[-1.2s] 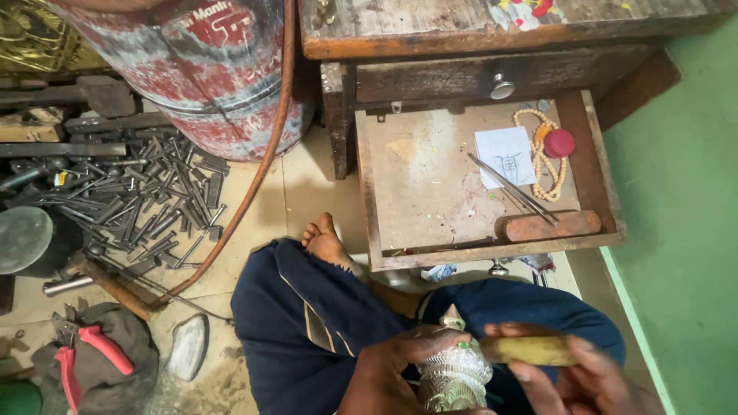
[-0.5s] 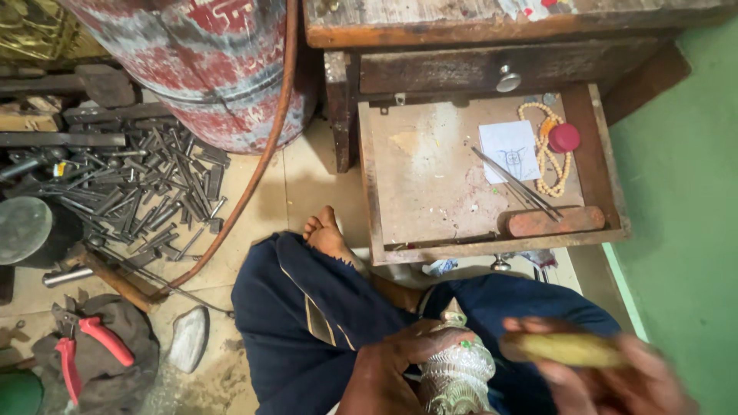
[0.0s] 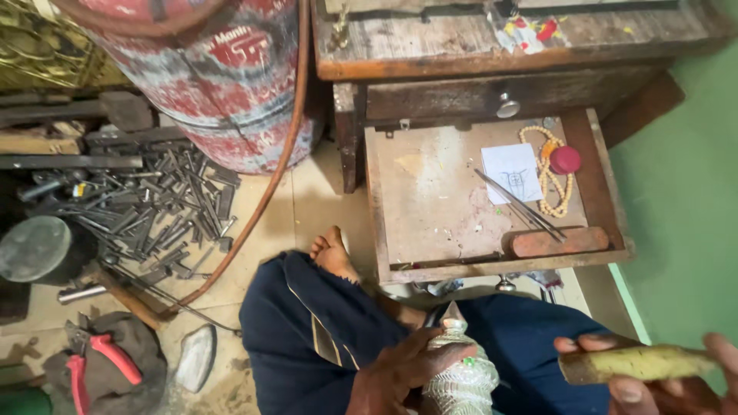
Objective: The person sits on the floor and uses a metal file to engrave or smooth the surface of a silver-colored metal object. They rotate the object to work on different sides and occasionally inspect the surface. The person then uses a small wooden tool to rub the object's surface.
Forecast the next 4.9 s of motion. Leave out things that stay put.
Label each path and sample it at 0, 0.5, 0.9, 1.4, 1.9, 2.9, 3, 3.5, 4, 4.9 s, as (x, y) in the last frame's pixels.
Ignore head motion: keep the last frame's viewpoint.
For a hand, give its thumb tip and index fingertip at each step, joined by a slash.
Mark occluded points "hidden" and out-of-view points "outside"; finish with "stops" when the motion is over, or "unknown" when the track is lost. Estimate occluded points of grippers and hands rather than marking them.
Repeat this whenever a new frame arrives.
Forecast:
ornate silver crown: (459, 371) (449, 324) (454, 321) (462, 325) (438, 335) (445, 347) (441, 346) (443, 378) stops
yellowish tapered stick tool: (634, 364) (557, 340) (542, 320) (534, 310) (491, 301) (510, 321) (544, 313) (536, 381) (546, 380) (546, 376)
left hand: (439, 395)/(466, 346) (448, 335)/(461, 310) (473, 325)/(466, 301) (485, 341)/(445, 279) (428, 344)/(449, 310) (442, 361)/(447, 316) (452, 377)/(447, 324) (417, 399)/(444, 348) (422, 398)/(447, 352) (418, 394)/(443, 346)
right hand: (614, 370)/(662, 330) (552, 355)/(546, 330) (505, 354)/(508, 332) (500, 351)/(503, 332) (473, 330)/(470, 320) (520, 328)/(511, 271) (541, 339)/(568, 252) (597, 362)/(523, 355) (533, 392)/(531, 336) (575, 351)/(522, 351)

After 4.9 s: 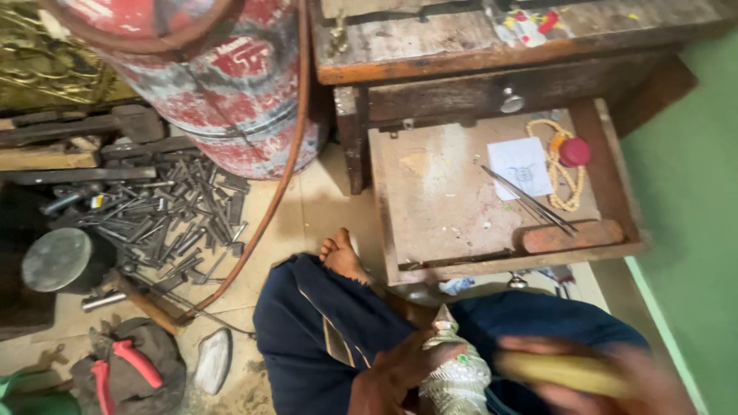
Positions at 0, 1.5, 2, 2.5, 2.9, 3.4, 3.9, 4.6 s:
ornate silver crown: (454, 372) (430, 290) (449, 300) (445, 298) (466, 287) (505, 263) (519, 261) (468, 330)
left hand: (431, 394)/(454, 345) (443, 300)/(434, 273) (463, 298)/(424, 263) (460, 307)/(411, 261) (457, 300)/(462, 261) (516, 316)/(494, 223) (528, 312)/(501, 223) (492, 381)/(472, 298)
right hand: (590, 347)/(535, 348) (498, 331)/(504, 305) (486, 323)/(494, 304) (489, 329)/(482, 319) (533, 269)/(534, 242) (555, 254)/(539, 226) (568, 254)/(557, 217) (518, 332)/(505, 314)

